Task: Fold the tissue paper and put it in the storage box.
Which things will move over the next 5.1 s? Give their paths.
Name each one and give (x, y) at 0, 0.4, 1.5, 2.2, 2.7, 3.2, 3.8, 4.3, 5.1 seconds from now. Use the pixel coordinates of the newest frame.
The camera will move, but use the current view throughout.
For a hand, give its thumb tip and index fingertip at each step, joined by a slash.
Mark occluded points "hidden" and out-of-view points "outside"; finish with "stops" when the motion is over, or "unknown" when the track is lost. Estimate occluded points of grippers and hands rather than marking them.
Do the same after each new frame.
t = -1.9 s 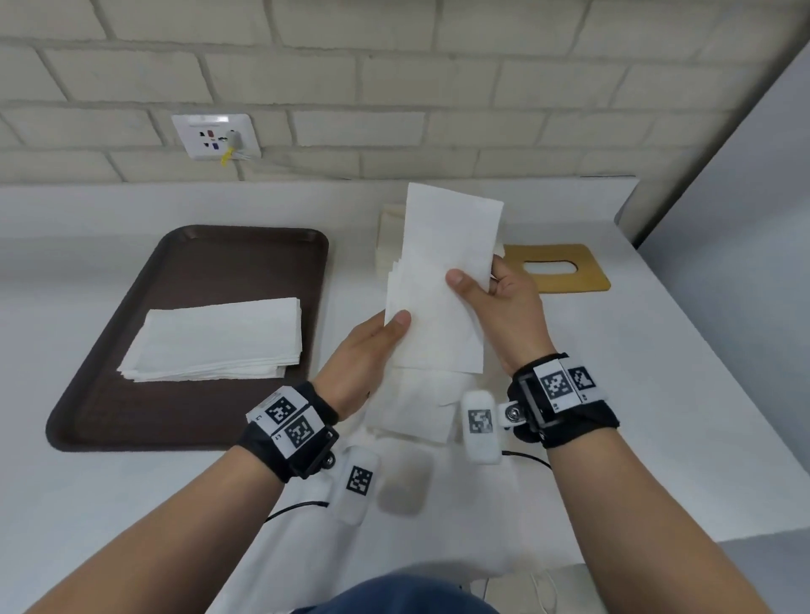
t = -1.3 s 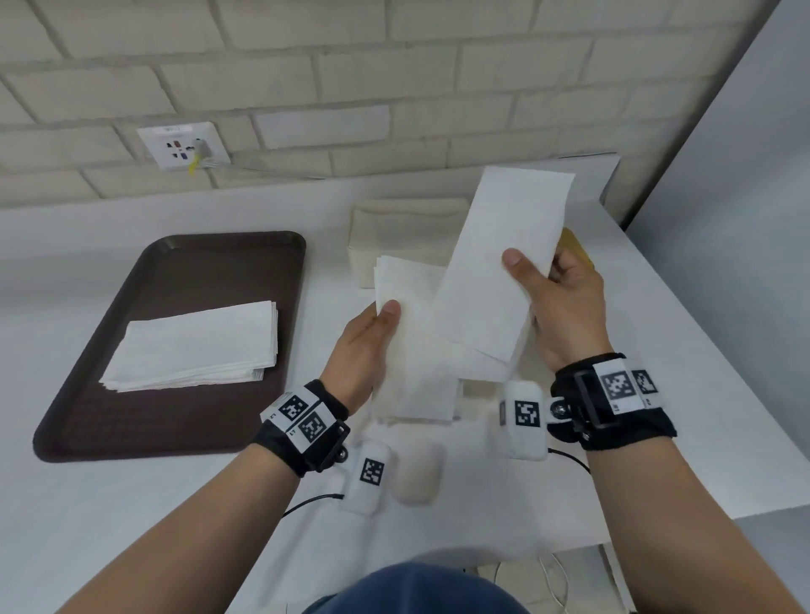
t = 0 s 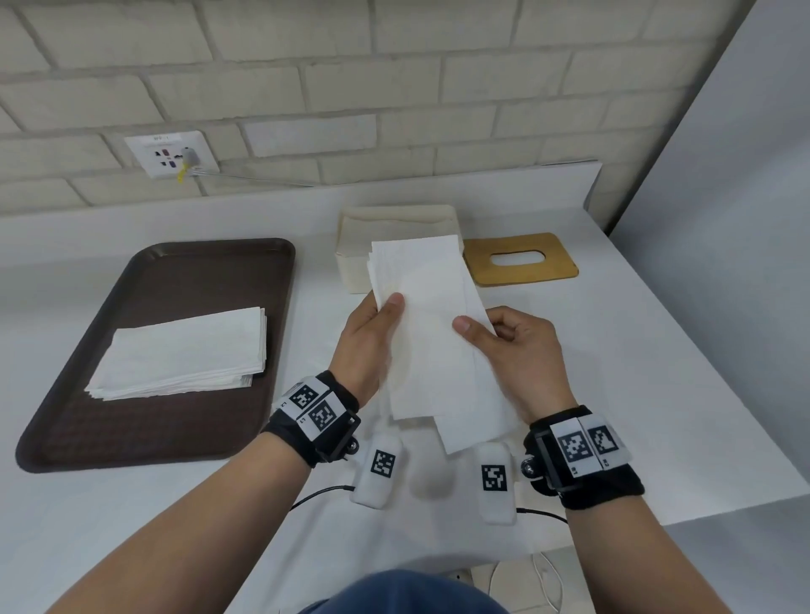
stack of white folded tissues: (420, 329) (405, 321) (378, 341) (255, 322) (240, 326) (252, 328) (353, 336) (344, 349) (299, 354)
white tissue sheet: hidden hidden (399, 325) (399, 325) (399, 325) (407, 257) (383, 311) (383, 290) hidden
left hand: (396, 300)/(413, 289) (376, 295)/(391, 283) (340, 303)/(368, 300) (238, 303)/(230, 277) (222, 309)/(215, 284) (237, 307)/(232, 280) (346, 317)/(362, 300) (330, 328)/(333, 313) (272, 331)/(275, 316)
right hand: (461, 320)/(468, 332) (446, 313)/(455, 295) (391, 333)/(406, 328) (403, 395)/(419, 338) (393, 347)/(376, 294) (435, 249)/(438, 237) (412, 290)/(403, 272) (408, 281)/(402, 276) (349, 322)/(359, 309)

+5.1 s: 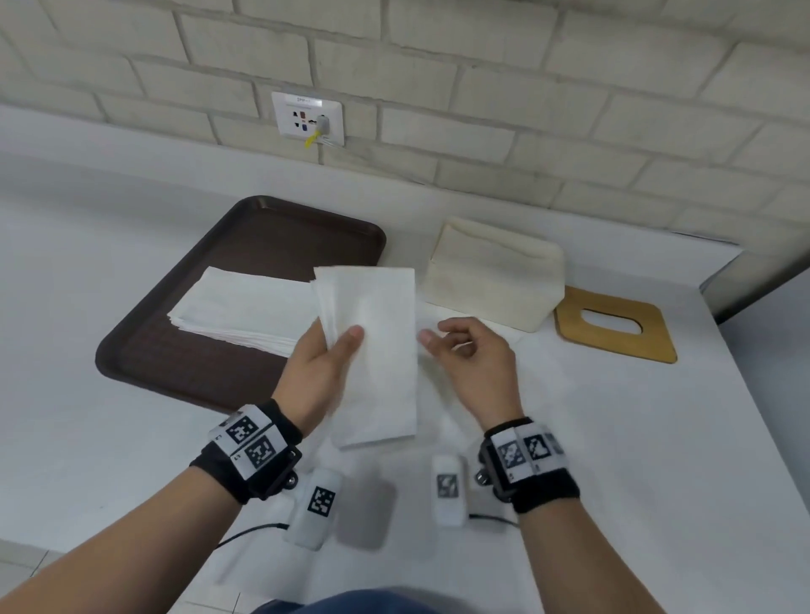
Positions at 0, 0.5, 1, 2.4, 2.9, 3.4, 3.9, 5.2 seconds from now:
stack of white folded tissues: (372, 354) (308, 314) (317, 305) (323, 319) (323, 323) (328, 331) (463, 348) (495, 363)
loose white tissue sheets: (443, 361) (441, 367) (503, 331) (467, 403) (453, 385) (441, 348) (516, 353) (551, 363)
left hand: (356, 323)/(361, 308) (290, 286)/(295, 269) (297, 283)/(304, 264) (301, 294)/(306, 276) (302, 299)/(306, 283) (311, 306)/(320, 292) (448, 317)/(459, 310) (465, 325)/(490, 325)
right hand: (429, 338)/(442, 328) (471, 344)/(465, 340) (552, 311)/(543, 308) (479, 398)/(467, 369) (468, 361)/(416, 351) (466, 369)/(467, 353) (538, 347)/(540, 326) (553, 350)/(562, 331)

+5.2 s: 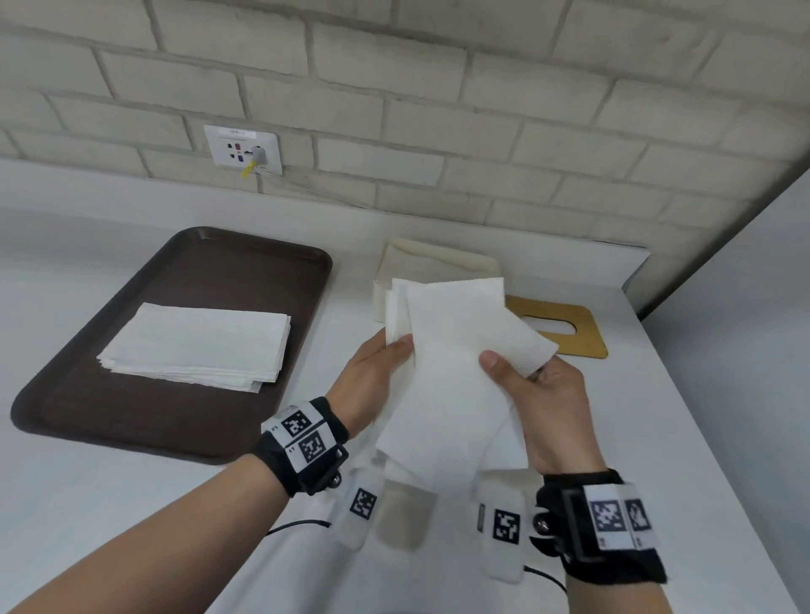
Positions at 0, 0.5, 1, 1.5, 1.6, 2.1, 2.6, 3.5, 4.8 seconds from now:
stack of white folded tissues: (437, 373) (425, 370) (438, 359) (425, 362) (425, 360) (406, 337) (422, 355) (473, 333) (460, 351)
loose white tissue sheets: (475, 367) (516, 362) (457, 366) (477, 359) (477, 359) (559, 305) hidden hidden hidden
left hand: (407, 340)/(430, 338) (407, 328)/(422, 327) (406, 317)/(426, 311) (409, 325)/(414, 316) (408, 325)/(414, 317) (382, 303)/(391, 292) (388, 302)/(418, 306) (450, 335)/(456, 307) (445, 354)/(443, 329)
right hand: (486, 356)/(493, 337) (534, 352)/(543, 339) (450, 342)/(467, 336) (476, 337)/(471, 341) (477, 336)/(474, 341) (634, 268)/(631, 276) (468, 300)/(464, 306) (467, 369)/(489, 338) (453, 375)/(472, 361)

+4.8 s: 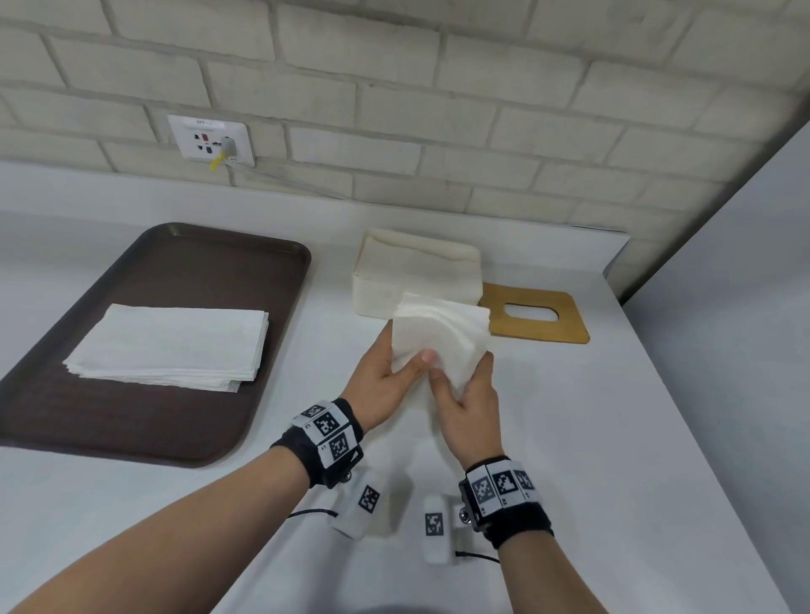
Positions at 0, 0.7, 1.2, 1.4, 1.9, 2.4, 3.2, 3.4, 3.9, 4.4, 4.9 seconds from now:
stack of white folded tissues: (440, 342) (447, 347) (443, 339) (441, 333) (453, 334) (449, 336) (453, 335) (451, 339) (456, 346) (456, 337) (453, 335)
left hand: (426, 346)/(423, 320) (441, 345)/(427, 320) (437, 342)/(426, 321) (427, 335)/(424, 319) (434, 328)/(436, 308) (431, 343)/(428, 322) (450, 339)/(424, 301) (445, 344)/(424, 311) (442, 344)/(430, 304) (455, 340)/(433, 280) (433, 338)/(429, 319)
right hand: (434, 367)/(453, 352) (437, 359)/(473, 340) (445, 379)/(461, 352) (449, 379)/(461, 355) (449, 361)/(468, 321) (446, 373)/(453, 354) (451, 356)/(469, 334) (443, 370)/(465, 343) (451, 365)/(467, 340) (457, 351)/(466, 334) (449, 355)/(460, 340)

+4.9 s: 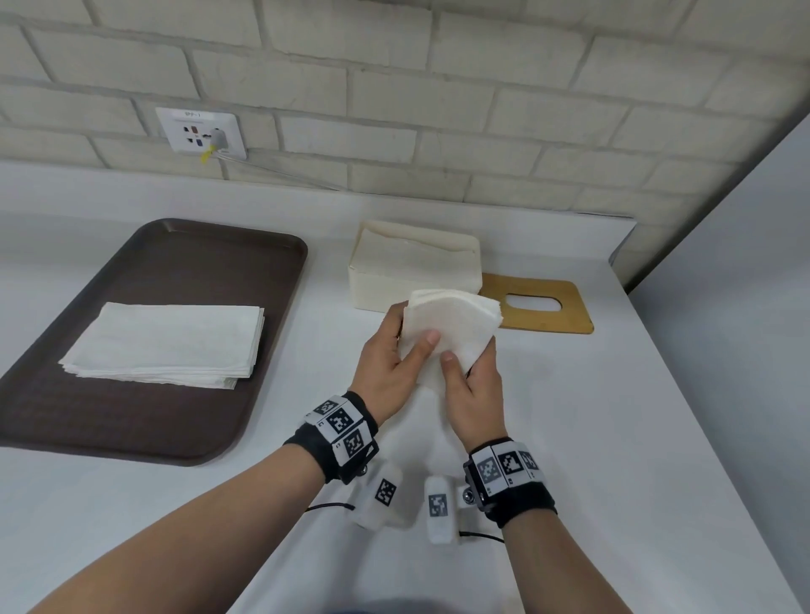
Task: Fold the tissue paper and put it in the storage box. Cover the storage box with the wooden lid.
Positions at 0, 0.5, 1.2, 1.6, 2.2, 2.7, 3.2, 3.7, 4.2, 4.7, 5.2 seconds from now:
stack of white folded tissues: (451, 328) (452, 331) (428, 253) (419, 258) (418, 262) (386, 377) (386, 377) (386, 377) (386, 377) (386, 377) hidden
small stack of white tissues: hidden hidden hidden hidden hidden hidden (160, 339) (210, 306) (323, 306) (358, 306) (377, 380)
cream storage box: (415, 265) (415, 265) (415, 265) (415, 265) (415, 265) (405, 287) (378, 386) (375, 393) (384, 401) stops
left hand: (429, 332)/(426, 313) (428, 345)/(431, 331) (374, 226)/(374, 206) (380, 242)/(382, 221) (374, 270)/(375, 247) (258, 256)/(261, 247) (234, 385)/(247, 340) (190, 300)/(211, 290) (261, 237)/(254, 215) (288, 269)/(284, 237) (309, 382)/(322, 351)
right hand: (447, 349)/(457, 334) (442, 367)/(478, 324) (482, 259)/(473, 247) (464, 261)/(473, 230) (452, 275)/(454, 258) (413, 315)/(404, 313) (386, 434)/(368, 426) (357, 442)/(360, 421) (367, 360)/(391, 322) (420, 342)/(420, 326) (429, 363)/(417, 343)

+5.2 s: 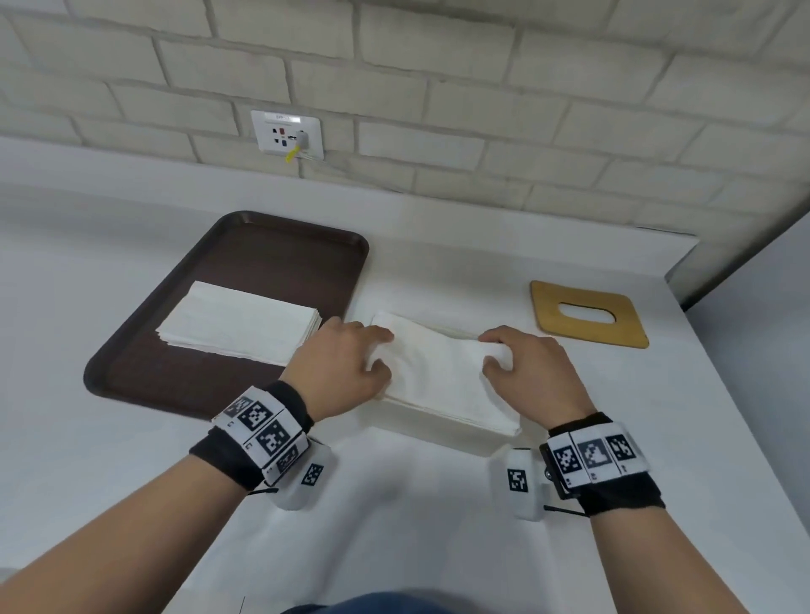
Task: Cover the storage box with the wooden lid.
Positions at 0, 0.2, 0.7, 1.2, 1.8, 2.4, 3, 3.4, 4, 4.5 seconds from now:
small stack of white tissues: (440, 370) (439, 372) (442, 378) (447, 377) (443, 376) (442, 379) (441, 380) (439, 379) (458, 381) (456, 382)
left hand: (381, 364)/(391, 339) (385, 377)/(382, 358) (397, 380)/(416, 341) (410, 376)/(414, 343) (418, 404)/(425, 370) (400, 364)/(404, 372) (422, 370)/(413, 374) (415, 368)/(397, 379) (415, 370)/(386, 381) (419, 367)/(386, 380)
right hand: (491, 358)/(479, 339) (487, 363)/(477, 345) (485, 413)/(486, 361) (481, 395)/(489, 368) (477, 414)/(460, 377) (487, 389)/(477, 387) (467, 384)/(464, 379) (458, 374)/(474, 388) (586, 335)/(580, 318) (583, 350)/(582, 337)

